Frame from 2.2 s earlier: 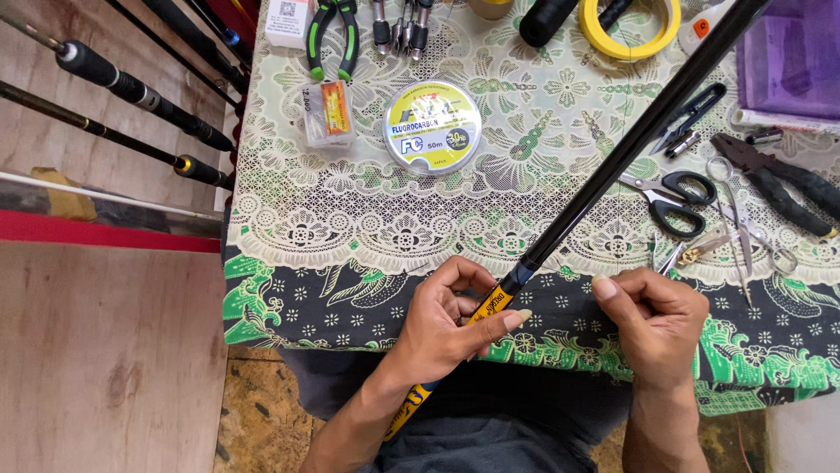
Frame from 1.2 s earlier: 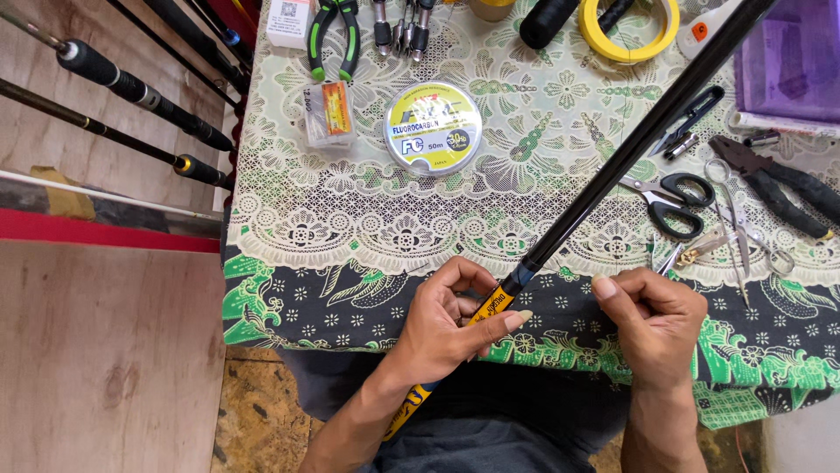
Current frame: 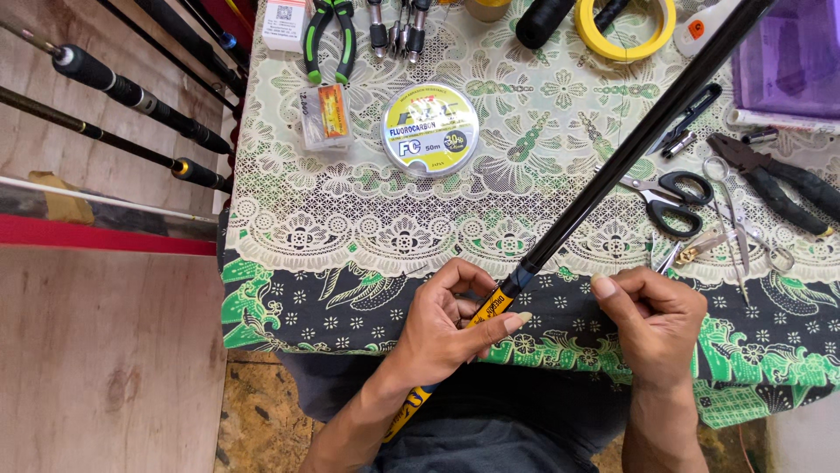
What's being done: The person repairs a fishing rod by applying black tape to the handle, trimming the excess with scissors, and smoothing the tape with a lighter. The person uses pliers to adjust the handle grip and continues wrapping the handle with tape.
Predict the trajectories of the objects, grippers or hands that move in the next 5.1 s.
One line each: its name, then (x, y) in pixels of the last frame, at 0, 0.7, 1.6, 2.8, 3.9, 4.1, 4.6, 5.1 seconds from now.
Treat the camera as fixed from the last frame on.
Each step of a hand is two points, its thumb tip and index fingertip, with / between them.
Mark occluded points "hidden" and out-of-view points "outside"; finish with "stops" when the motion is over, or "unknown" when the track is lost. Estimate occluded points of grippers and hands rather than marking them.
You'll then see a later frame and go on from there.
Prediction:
black and yellow fishing rod: (559, 231) (559, 231) (552, 232) (572, 235) (538, 213) (559, 219) (562, 218) (554, 225)
slim spool of black thread: (610, 13) (610, 13) (610, 13) (632, 17) (647, 18) (648, 15) (646, 16) (634, 17)
left hand: (517, 319)/(490, 293) (519, 319)/(492, 293) (519, 318)/(488, 292) (512, 314)/(512, 325) (499, 310)/(476, 284) (502, 303)/(505, 303) (520, 302)/(503, 302) (527, 343)/(498, 296)
right hand: (598, 279)/(604, 302) (598, 283)/(606, 307) (601, 285)/(608, 307) (612, 288)/(623, 316) (603, 270)/(621, 298) (605, 271)/(626, 302) (602, 269)/(622, 299) (594, 264)/(615, 296)

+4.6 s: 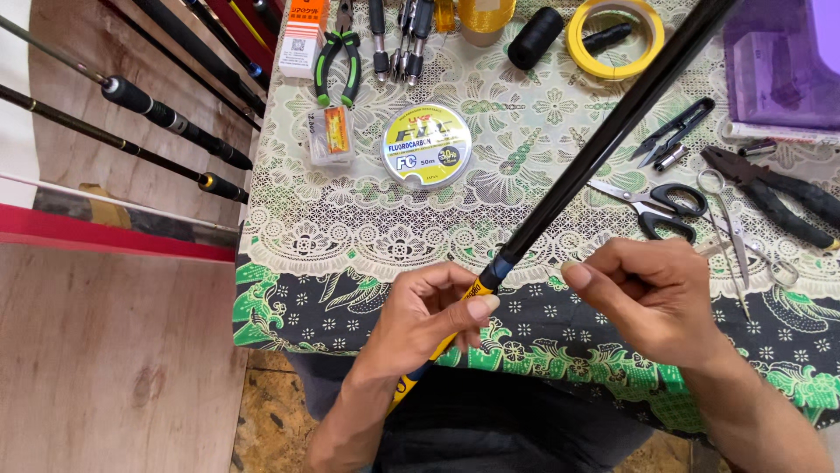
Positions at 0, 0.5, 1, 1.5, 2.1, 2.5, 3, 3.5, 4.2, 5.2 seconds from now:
black and yellow fishing rod: (533, 225) (526, 231) (512, 228) (514, 226) (533, 229) (538, 231) (519, 231) (542, 234) (549, 241) (537, 227)
slim spool of black thread: (606, 38) (594, 39) (588, 42) (596, 47) (601, 46) (605, 44) stops
left hand: (491, 303)/(479, 304) (497, 343)/(475, 299) (455, 290)/(479, 303) (462, 294)/(479, 311) (483, 295)/(500, 313) (483, 305)/(501, 318) (495, 325)/(445, 310) (500, 322)/(473, 295) (520, 353)/(488, 309) (487, 301)/(500, 311)

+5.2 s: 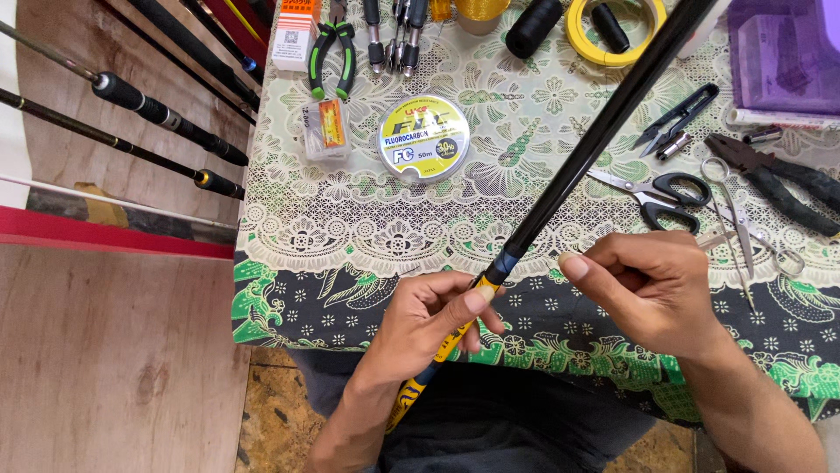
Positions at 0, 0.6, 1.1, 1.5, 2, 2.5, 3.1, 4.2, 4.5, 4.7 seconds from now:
black and yellow fishing rod: (537, 219) (551, 229) (555, 233) (567, 233) (573, 232) (541, 210) (554, 216) (599, 240) (590, 225) (585, 227)
slim spool of black thread: (609, 28) (614, 28) (620, 26) (622, 25) (626, 25) (622, 24) (616, 30) stops
left hand: (486, 296)/(499, 306) (497, 296)/(521, 315) (519, 331)/(488, 310) (496, 304)/(513, 316) (521, 321)/(509, 309) (513, 313)/(494, 274) (514, 307)/(517, 307) (509, 291)/(555, 336) (544, 330)/(543, 275) (558, 321)/(538, 275)
right hand: (565, 260)/(587, 290) (569, 268)/(584, 296) (569, 268)/(592, 305) (570, 268)/(589, 299) (570, 274)/(568, 277) (585, 259)/(594, 284) (581, 265)/(567, 270) (582, 277)/(560, 257) (575, 256)/(612, 298) (572, 256)/(604, 297)

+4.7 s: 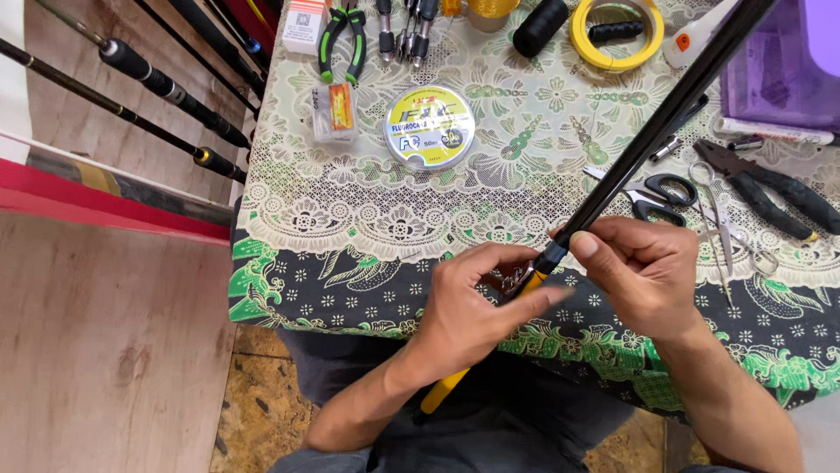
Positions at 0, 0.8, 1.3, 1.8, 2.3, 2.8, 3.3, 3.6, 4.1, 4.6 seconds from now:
black and yellow fishing rod: (589, 210) (588, 208) (588, 206) (590, 209) (561, 195) (504, 189) (509, 192) (538, 194) (538, 188) (541, 186)
black-handled scissors: (640, 193) (640, 193) (640, 193) (640, 193) (640, 193) (646, 193) (641, 194) (657, 192) (645, 253) (556, 284)
left hand: (561, 297)/(542, 255) (449, 202)/(453, 195) (572, 300)/(547, 226) (557, 272)/(567, 231) (521, 255)/(541, 216) (471, 251)/(480, 217) (473, 246)/(488, 214) (498, 243)/(519, 213) (497, 236)/(519, 204) (498, 237)/(518, 205)
right hand: (576, 237)/(602, 278) (575, 235)/(598, 273) (572, 234)/(588, 266) (576, 234)/(567, 230) (576, 221)/(559, 201) (658, 217)/(659, 171) (672, 219)/(662, 168) (676, 227)/(665, 162) (623, 292)/(609, 239) (568, 316)/(509, 289)

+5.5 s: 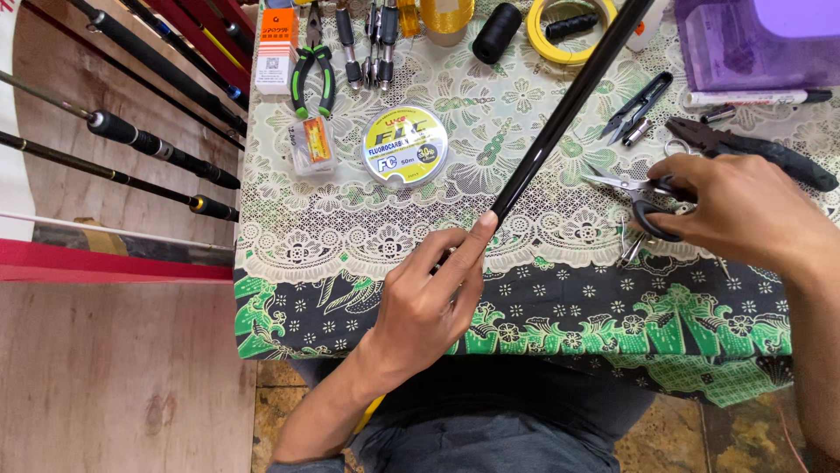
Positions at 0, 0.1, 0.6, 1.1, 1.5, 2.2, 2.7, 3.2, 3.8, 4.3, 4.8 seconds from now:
black and yellow fishing rod: (513, 192) (514, 194) (534, 195) (539, 191) (532, 182) (536, 192) (542, 194) (529, 196) (523, 198) (527, 206) (509, 201)
left hand: (471, 251)/(486, 220) (473, 255)/(488, 221) (483, 256)/(504, 224) (490, 250)/(513, 219) (490, 239)/(508, 207) (487, 252)/(510, 217) (500, 260)/(513, 223) (503, 262)/(499, 215) (498, 265)/(496, 217) (499, 277)/(497, 228) (488, 273)/(477, 220)
right hand: (643, 223)/(654, 173) (652, 220)/(654, 183) (584, 206)/(595, 210) (534, 218)/(547, 238) (539, 219)/(544, 223) (537, 234)/(564, 208) (536, 232)/(540, 202) (564, 222)/(545, 198) (556, 235)/(561, 212) (546, 237)/(550, 240) (530, 281)/(505, 278)

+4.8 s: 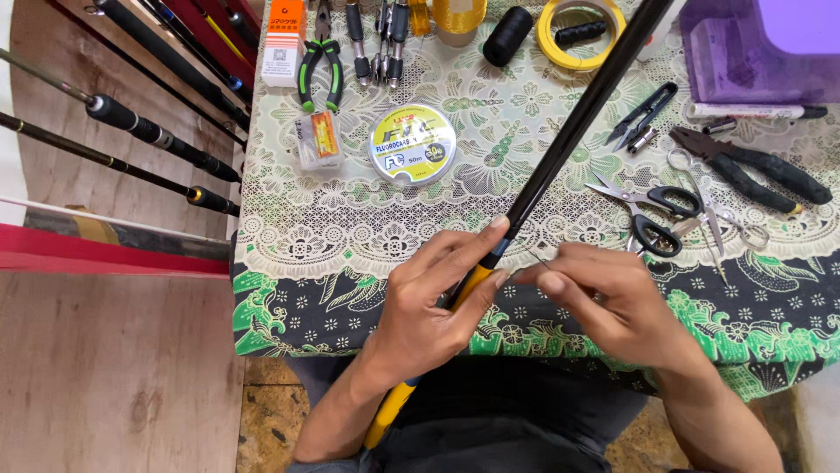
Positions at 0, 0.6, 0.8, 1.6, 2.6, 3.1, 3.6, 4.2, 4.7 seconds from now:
black and yellow fishing rod: (526, 201) (560, 197) (570, 198) (574, 197) (459, 233) (441, 254) (465, 263) (492, 247) (524, 237)
left hand: (502, 273)/(495, 220) (516, 265)/(531, 222) (523, 262)/(544, 224) (520, 236)/(536, 199) (454, 306)/(437, 265) (444, 341)/(391, 276) (468, 340)/(453, 343) (485, 329)/(473, 325) (516, 322)/(507, 314)
right hand: (542, 282)/(515, 279) (617, 307)/(567, 308) (631, 298)/(574, 308) (640, 286)/(577, 318) (557, 168)/(562, 172) (478, 280)/(497, 245) (590, 245)/(600, 275) (744, 220)/(746, 222) (708, 206)/(707, 183)

